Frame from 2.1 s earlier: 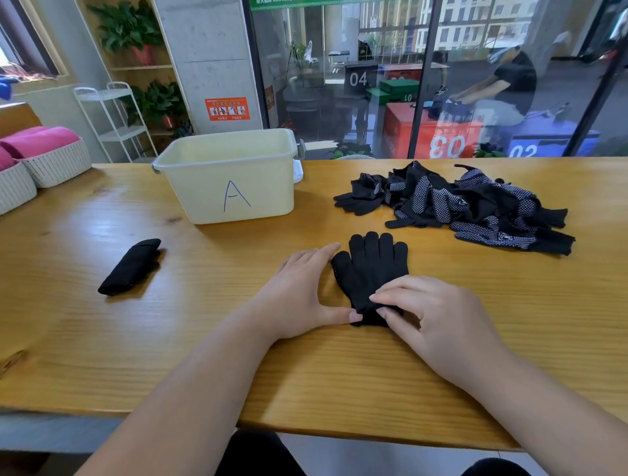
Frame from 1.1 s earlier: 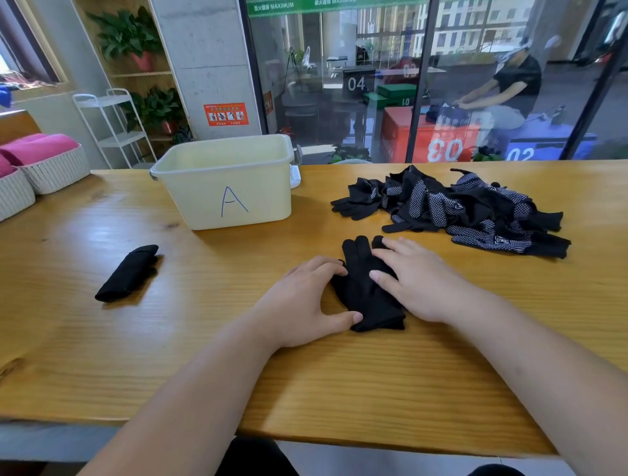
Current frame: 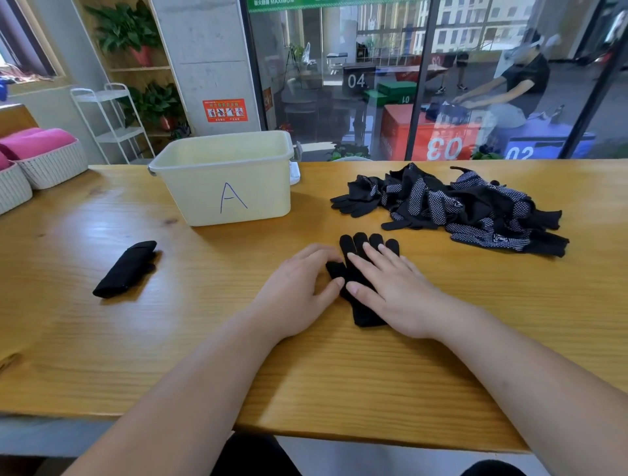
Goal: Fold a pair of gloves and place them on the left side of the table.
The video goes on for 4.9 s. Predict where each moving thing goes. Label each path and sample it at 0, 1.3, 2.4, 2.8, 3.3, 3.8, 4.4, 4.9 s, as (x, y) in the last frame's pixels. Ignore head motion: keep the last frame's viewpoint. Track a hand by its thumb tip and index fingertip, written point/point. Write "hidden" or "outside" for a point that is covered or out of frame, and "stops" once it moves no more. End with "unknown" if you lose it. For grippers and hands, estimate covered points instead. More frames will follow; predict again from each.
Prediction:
pair of black gloves: (361, 277) (373, 273) (378, 280) (379, 280) (377, 284) (373, 284) (375, 289) (378, 284)
left hand: (341, 279)/(342, 259) (362, 313)/(360, 300) (359, 293)/(359, 280) (366, 305)/(365, 287) (360, 280)/(360, 272) (353, 282)/(358, 282) (351, 277)/(352, 267) (356, 278)/(360, 264)
right hand: (351, 282)/(351, 250) (395, 315)/(391, 309) (394, 300)/(394, 289) (391, 310)/(388, 294) (400, 287)/(393, 273) (401, 292)/(389, 291) (401, 282)/(396, 270) (406, 278)/(400, 269)

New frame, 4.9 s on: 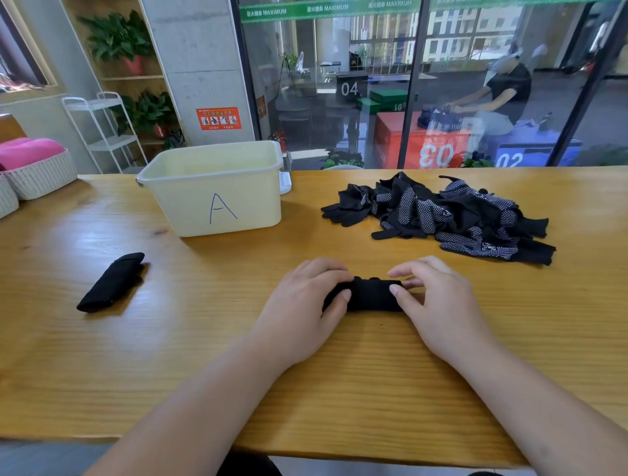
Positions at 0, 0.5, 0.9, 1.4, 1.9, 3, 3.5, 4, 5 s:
pair of black gloves: (367, 294) (358, 290) (342, 294) (230, 293) (171, 277) (139, 273) stops
black glove with white grip dots: (495, 247) (495, 247) (495, 247) (495, 247) (495, 247) (495, 247) (495, 247) (511, 249) (376, 292)
left hand: (344, 289)/(349, 275) (357, 313)/(348, 265) (314, 292)/(318, 259) (198, 294)/(207, 269) (126, 287)/(117, 264) (223, 269)/(213, 236) (369, 284)/(358, 248) (392, 266)/(377, 242) (362, 267)/(354, 237)
right hand: (395, 289)/(388, 280) (367, 311)/(364, 266) (366, 288)/(352, 280) (232, 286)/(234, 271) (176, 278)/(181, 261) (227, 271)/(234, 239) (397, 285)/(401, 253) (422, 261)/(430, 239) (409, 252)/(398, 232)

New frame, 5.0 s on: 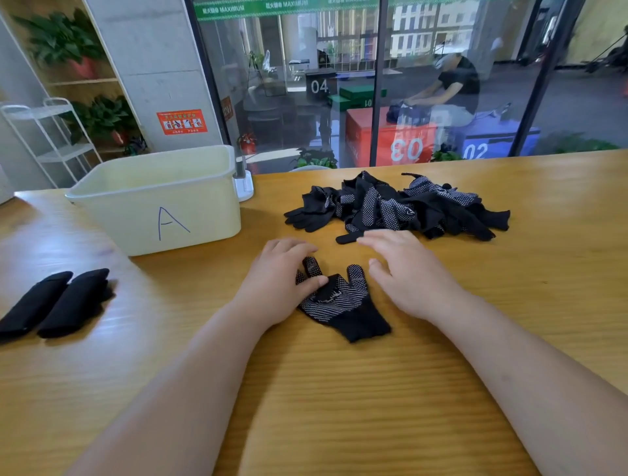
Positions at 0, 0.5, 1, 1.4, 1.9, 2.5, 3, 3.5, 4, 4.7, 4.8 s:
black glove with white grip dots: (339, 302) (330, 295) (318, 283) (309, 279) (309, 279) (295, 281) (280, 287) (266, 283) (252, 268) (220, 227) (229, 242)
black glove with white grip dots: (381, 212) (367, 231) (371, 229) (357, 256) (359, 254) (359, 239) (329, 278) (338, 279) (336, 306) (324, 242) (330, 258)
left hand: (324, 275)/(315, 243) (332, 280)/(325, 252) (322, 288)/(320, 248) (317, 282)/(318, 245) (318, 281)/(316, 246) (307, 293)/(302, 254) (293, 301)/(286, 270) (278, 315)/(268, 294) (229, 261)/(230, 273) (223, 161)/(226, 193) (226, 184)/(218, 196)
right hand: (372, 256)/(360, 236) (367, 263)/(362, 242) (409, 204)/(407, 202) (366, 262)/(366, 232) (376, 252)/(389, 239) (363, 244)/(366, 243) (362, 268)/(387, 235) (345, 303)/(355, 280) (323, 362)/(329, 304) (326, 161)/(316, 166) (321, 169)/(311, 167)

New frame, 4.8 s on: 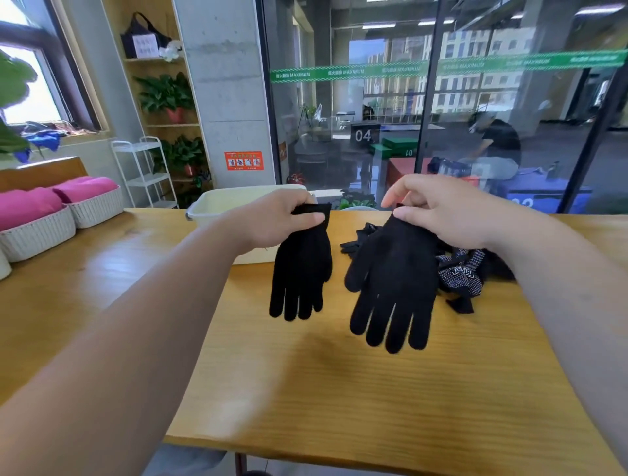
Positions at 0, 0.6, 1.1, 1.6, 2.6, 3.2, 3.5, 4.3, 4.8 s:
black glove with white grip dots: (302, 261) (324, 308) (310, 316) (304, 309) (296, 307) (364, 342) (408, 324) (384, 236) (366, 290)
black glove with white grip dots: (396, 277) (393, 306) (380, 326) (370, 322) (370, 316) (368, 311) (368, 311) (368, 311) (363, 322)
left hand: (322, 216)/(313, 224) (346, 346)/(327, 337) (317, 332)/(320, 304) (328, 334)/(329, 298) (312, 343)/(309, 341) (375, 286)/(377, 288) (345, 314)/(351, 301) (349, 331)/(341, 302) (352, 341)/(338, 280)
right hand: (395, 211)/(387, 209) (366, 347)/(365, 341) (378, 333)/(371, 305) (365, 336)/(358, 301) (371, 339)/(362, 336) (373, 320)/(370, 291) (430, 285)/(424, 276) (393, 223)/(387, 213) (379, 301)/(374, 294)

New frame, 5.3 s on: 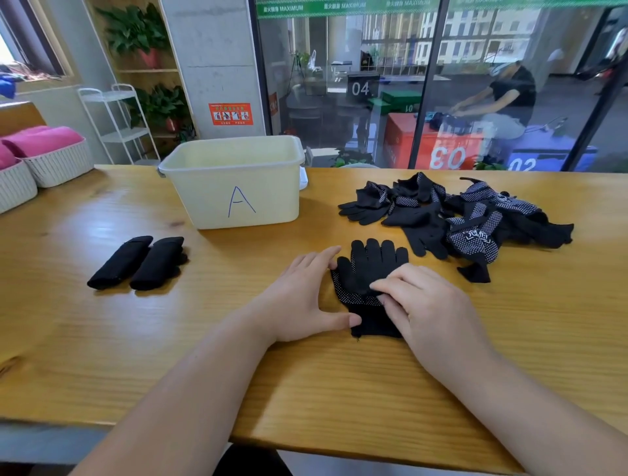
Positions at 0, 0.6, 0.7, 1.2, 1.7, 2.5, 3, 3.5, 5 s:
black glove with white grip dots: (371, 269) (369, 280) (370, 280) (373, 282) (370, 291) (365, 280) (370, 279) (371, 273) (370, 280)
black glove with white grip dots: (367, 306) (370, 314) (370, 313) (373, 293) (373, 297) (365, 287) (371, 286) stops
left hand: (360, 319)/(339, 246) (364, 321)/(336, 243) (363, 321)/(336, 242) (360, 300)/(351, 260) (365, 319)/(349, 268) (355, 304)/(335, 260) (356, 315)/(356, 303) (353, 308)/(354, 295) (349, 275)/(352, 272)
right hand: (387, 297)/(377, 287) (385, 313)/(371, 304) (382, 313)/(372, 305) (378, 315)/(371, 308) (365, 268)/(375, 242) (373, 307)/(368, 266) (384, 325)/(382, 311) (390, 299)/(390, 295) (393, 287)/(385, 271)

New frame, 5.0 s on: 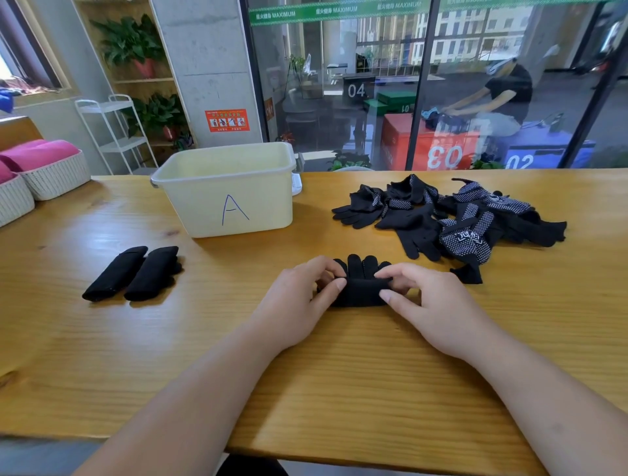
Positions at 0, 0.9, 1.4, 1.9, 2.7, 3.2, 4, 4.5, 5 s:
black glove with white grip dots: (361, 285) (360, 286) (360, 290) (359, 286) (308, 286) (216, 271) (178, 261) (174, 265) (174, 265)
black glove with white grip dots: (361, 288) (360, 288) (360, 290) (359, 286) (308, 286) (216, 271) (178, 261) (174, 265) (174, 265)
left hand: (340, 281)/(344, 278) (342, 299)/(346, 277) (340, 277)/(333, 276) (354, 305)/(353, 267) (285, 277)/(297, 259) (176, 281)/(185, 269) (154, 276)/(161, 260) (270, 271)/(263, 251) (384, 267)/(375, 245)
right hand: (385, 291)/(377, 276) (378, 305)/(374, 286) (381, 279)/(379, 269) (362, 314)/(362, 266) (325, 294)/(313, 282) (227, 282)/(221, 264) (193, 279)/(188, 256) (295, 270)/(296, 246) (401, 263)/(405, 238)

